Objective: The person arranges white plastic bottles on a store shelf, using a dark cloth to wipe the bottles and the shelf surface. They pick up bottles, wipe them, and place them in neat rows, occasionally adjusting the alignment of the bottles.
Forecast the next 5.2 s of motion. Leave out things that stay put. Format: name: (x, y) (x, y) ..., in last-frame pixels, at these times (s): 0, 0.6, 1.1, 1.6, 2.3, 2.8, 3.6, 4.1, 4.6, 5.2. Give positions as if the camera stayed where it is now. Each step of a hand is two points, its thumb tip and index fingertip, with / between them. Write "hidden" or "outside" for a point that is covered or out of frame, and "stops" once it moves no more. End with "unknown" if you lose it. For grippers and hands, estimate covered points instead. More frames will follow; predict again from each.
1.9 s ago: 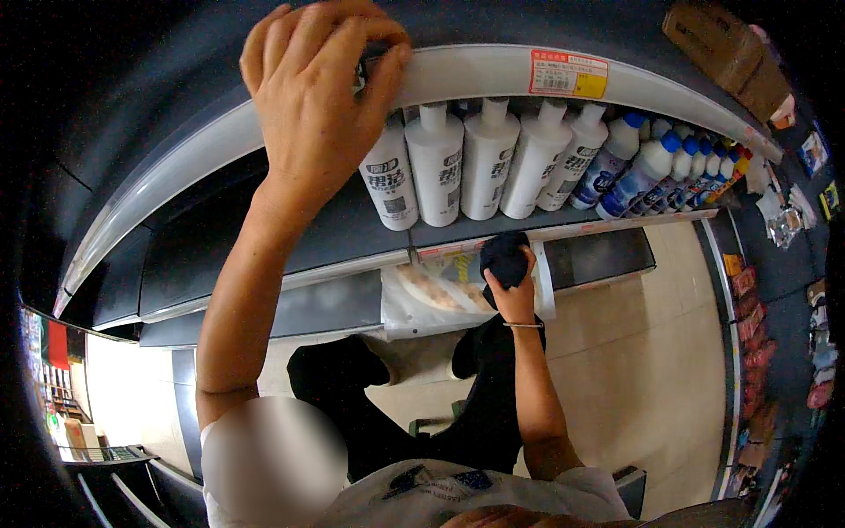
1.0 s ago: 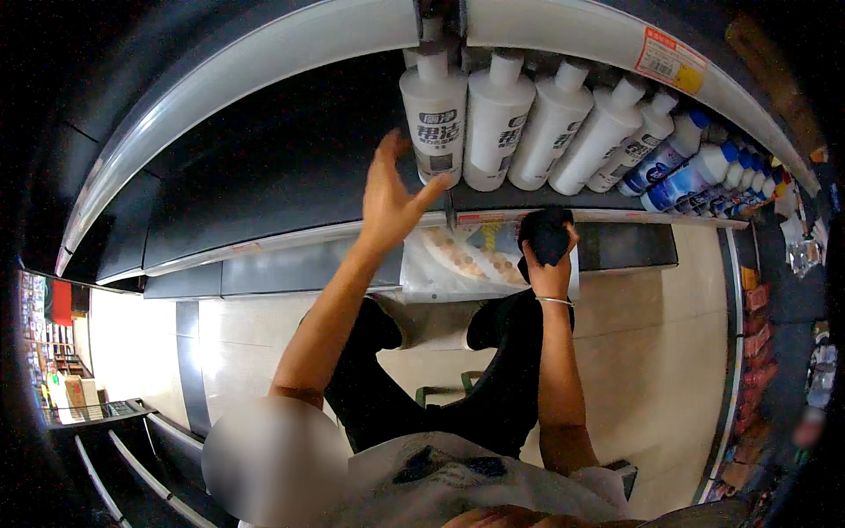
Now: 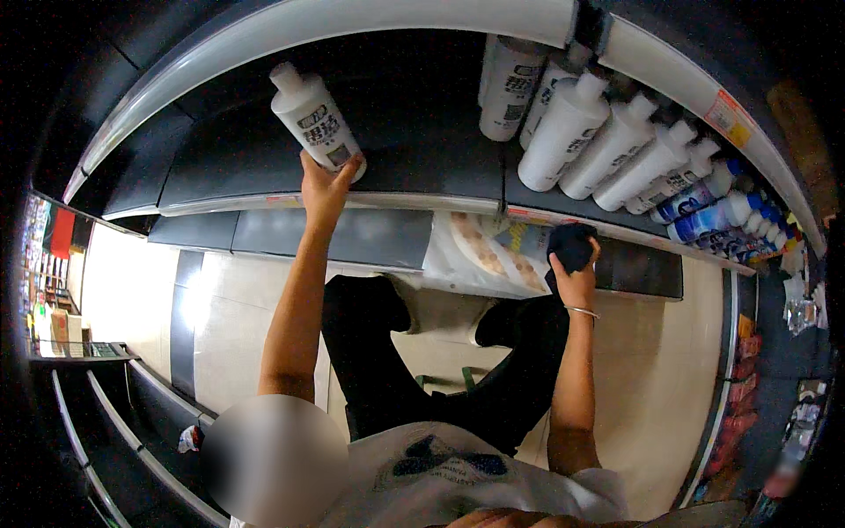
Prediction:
dark cloth: (570, 247) (570, 245) (565, 248) (505, 290) (458, 283) (463, 278) (467, 281) (470, 286) (470, 277) (468, 279)
white plastic bottle: (318, 123) (318, 124) (315, 124) (320, 123) (329, 111) (330, 111) (297, 119) (305, 120) stops
white plastic bottle: (510, 90) (510, 90) (510, 90) (510, 90) (510, 90) (510, 90) (510, 90) (510, 90) (468, 68) (341, 78)
left hand: (360, 158)/(327, 148) (363, 159)/(320, 147) (364, 161)/(314, 147) (367, 164)/(320, 152) (366, 151)/(324, 137) (366, 151)/(322, 138) (340, 163)/(296, 152) (467, 140)/(439, 98) (474, 109)/(444, 87) (367, 107)/(323, 107)
right hand: (554, 256)/(587, 235) (555, 254)/(589, 235) (550, 258)/(580, 236) (520, 299)/(513, 275) (463, 276)/(457, 263) (468, 287)/(461, 269) (480, 296)/(468, 269) (485, 299)/(471, 275) (487, 287)/(472, 264) (488, 292)/(472, 268)

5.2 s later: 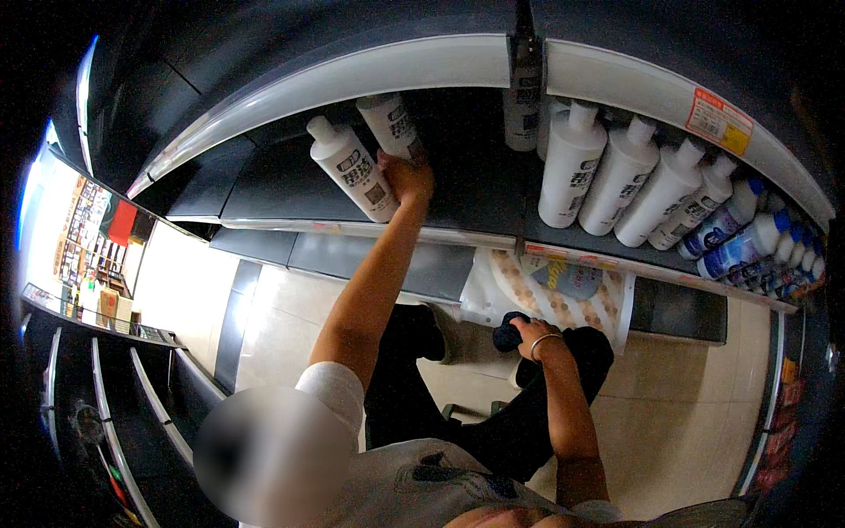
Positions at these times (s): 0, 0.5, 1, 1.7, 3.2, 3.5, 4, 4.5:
dark cloth: (510, 331) (504, 334) (506, 326) (511, 327) (487, 342) (492, 213) (479, 205) (469, 198)
white plastic bottle: (353, 170) (353, 170) (353, 170) (353, 170) (367, 163) (377, 164) (385, 166) (387, 163)
white plastic bottle: (391, 128) (388, 106) stops
white plastic bottle: (522, 116) (522, 116) (509, 95) (452, 113) (395, 110) stops
left hand: (421, 154)/(380, 151) (473, 182)/(448, 161) (525, 133)/(496, 105) (469, 133)/(433, 116) (399, 204)/(376, 190) (401, 211)/(379, 192) (405, 211)/(369, 191) (406, 207)/(370, 186)
right hand: (526, 347)/(515, 321) (520, 350)/(508, 325) (520, 343)/(509, 318) (525, 342)/(515, 316) (497, 347)/(498, 312) (486, 234)/(480, 186) (488, 142)/(494, 129) (471, 211)/(471, 191)

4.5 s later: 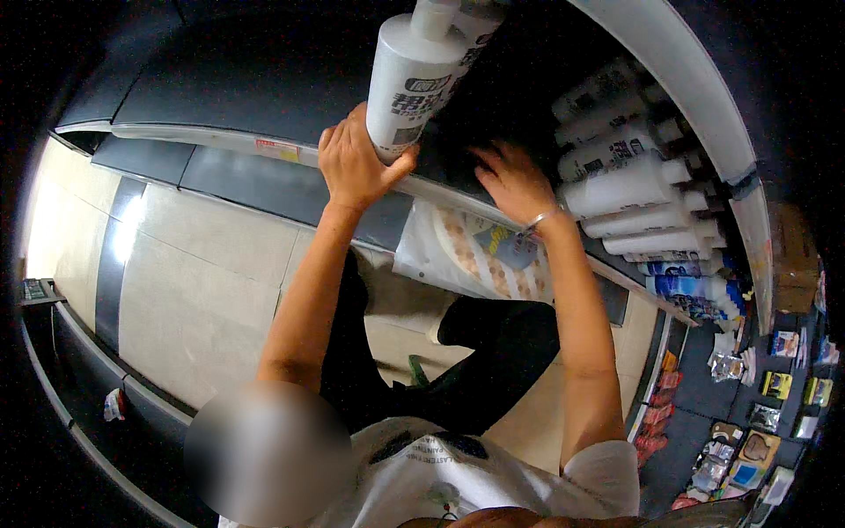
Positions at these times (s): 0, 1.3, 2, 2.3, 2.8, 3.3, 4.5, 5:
dark cloth: (478, 156) (483, 154) (507, 170) (502, 173) (492, 178) (491, 171) (510, 103) (495, 196)
white plastic bottle: (411, 82) (425, 86) (427, 86) (443, 90) (430, 79) (444, 94) stops
left hand: (411, 145)/(373, 103) (419, 149)/(383, 106) (423, 151)/(385, 107) (436, 158)/(401, 116) (424, 151)/(392, 107) (415, 224)/(417, 216) (427, 258)/(421, 240) (446, 195)/(474, 213)
right hand: (480, 172)/(479, 148) (493, 148)/(518, 113) (501, 154)/(526, 117) (498, 162)/(525, 139) (498, 156)/(524, 136) (500, 155)/(525, 133) (492, 83)/(507, 70) (516, 190)/(516, 167)

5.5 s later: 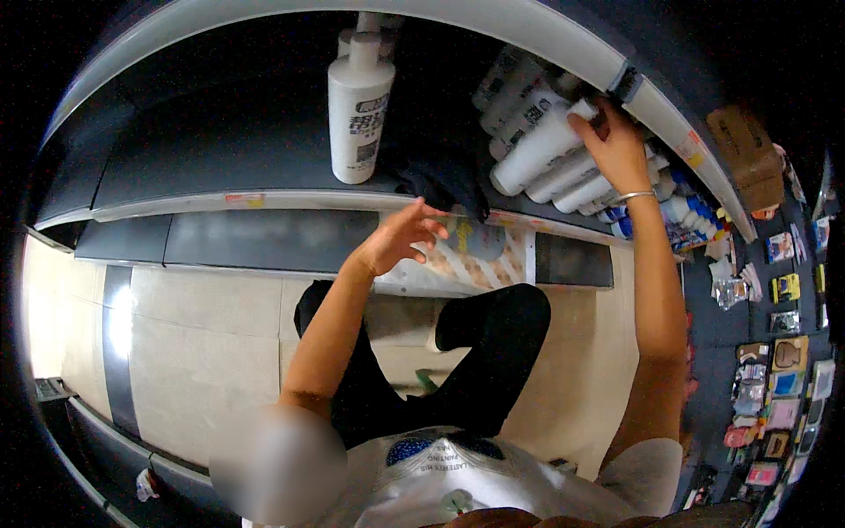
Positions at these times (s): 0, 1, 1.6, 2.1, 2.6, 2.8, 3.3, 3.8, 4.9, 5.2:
dark cloth: (442, 182) (447, 239) (413, 251) (414, 250) (413, 259) (421, 248) (424, 248) (429, 242) (407, 249) (402, 248)
white plastic bottle: (541, 148) (536, 166) (514, 179) (514, 159) (428, 132) (413, 132) (418, 116) stops
white plastic bottle: (526, 119) (526, 119) (526, 119) (526, 119) (526, 119) (526, 119) (526, 119) (526, 119) (481, 103) (403, 75)
left hand: (419, 197)/(445, 216) (417, 261)/(420, 273) (392, 229)/(397, 219) (408, 231)/(415, 218) (414, 235)/(421, 220) (419, 239)/(427, 222) (414, 242)/(424, 221) (417, 232)/(430, 229) (426, 232)/(434, 244) (424, 229)/(430, 242)
right hand: (574, 120)/(594, 99) (562, 151)/(572, 133) (526, 180)/(529, 148) (537, 144)/(551, 121) (442, 73)/(467, 67) (420, 62)/(455, 66) (447, 300)/(464, 243) (447, 275)/(448, 224) (511, 76)/(516, 56) (458, 48)/(462, 27)

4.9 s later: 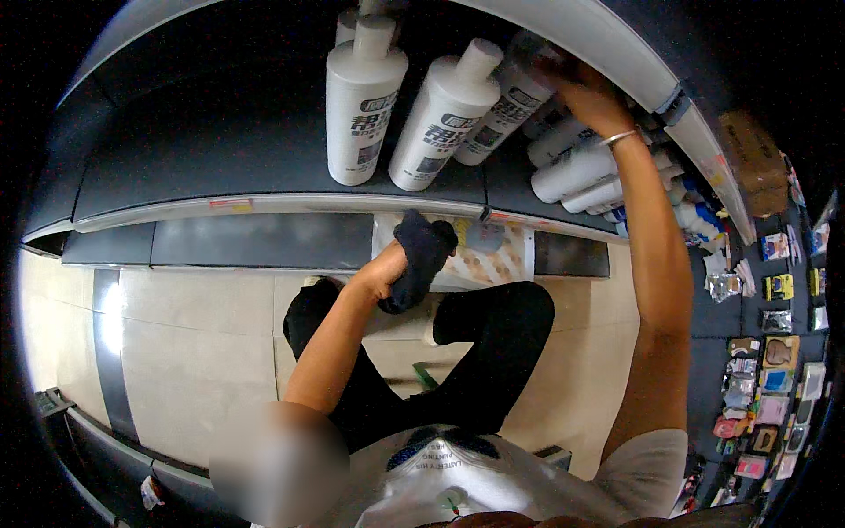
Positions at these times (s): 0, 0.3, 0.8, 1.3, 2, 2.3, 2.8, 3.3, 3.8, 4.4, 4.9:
dark cloth: (419, 257) (414, 257) (413, 258) (409, 258) (411, 259) (413, 259) (411, 260) (410, 260) (417, 257) (416, 259) (276, 213)
white plastic bottle: (508, 106) (426, 72) (441, 47) stops
white plastic bottle: hidden hidden hidden (534, 90) (525, 81) (513, 74) (475, 52) (455, 38) (431, 24) stops
left hand: (439, 239)/(446, 250) (437, 237)/(443, 249) (431, 239)/(438, 249) (429, 237)/(436, 246) (429, 243)/(432, 250) (430, 247)/(433, 253) (427, 239)/(431, 249) (429, 244)/(435, 248) (438, 244)/(439, 254) (436, 250)/(439, 254) (277, 173)/(267, 154)
right hand: (534, 73)/(539, 50) (479, 39)/(482, 15) (505, 74)/(516, 51) (497, 114)/(534, 97) (491, 112)/(525, 100) (479, 108)/(504, 88) (440, 104)/(450, 83) (476, 101)/(506, 87) unknown

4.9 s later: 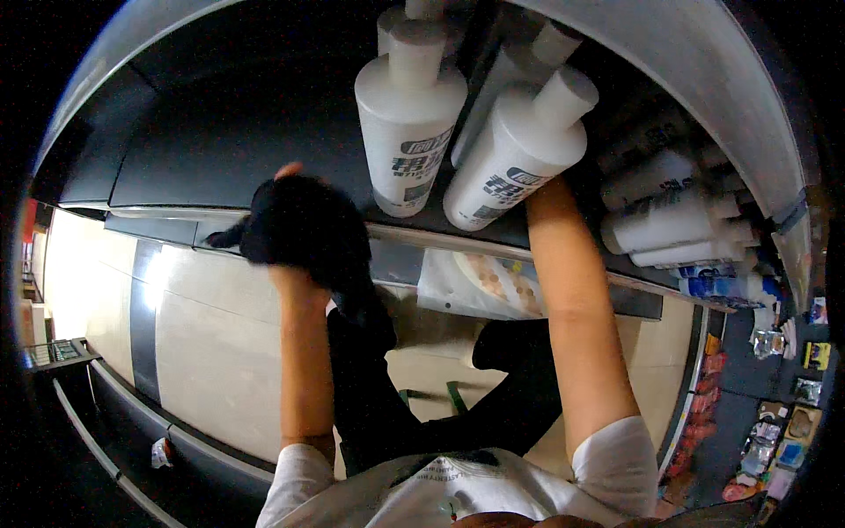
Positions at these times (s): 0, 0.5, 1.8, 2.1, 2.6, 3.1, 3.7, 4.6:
dark cloth: (312, 240) (371, 197) (377, 204) (368, 207) (330, 234) (444, 300) (468, 300) (618, 357)
white plastic bottle: (408, 127) (429, 123) (428, 123) (422, 122) stops
white plastic bottle: (403, 26) (396, 32) (424, 20) (433, 15) (457, 29) stops
white plastic bottle: (504, 82) (513, 53) (518, 49) (510, 47) (516, 42) stops
white plastic bottle: (663, 222) (663, 222) (663, 222) (663, 222) (663, 222) (663, 222) (661, 226) (670, 380)
left hand: (314, 197)/(305, 171) (353, 129)/(378, 121) (354, 126)/(378, 131) (338, 132)/(360, 124) (353, 213)/(342, 204) (455, 291)/(441, 288) (476, 291)/(463, 288) (602, 413)/(615, 313)
right hand: (537, 93)/(529, 90) (533, 85)/(518, 82) (538, 161)/(512, 139) (535, 163)/(505, 136) (536, 263)/(553, 239) (680, 250)/(711, 242) (702, 180)/(716, 179) (726, 385)/(719, 386)

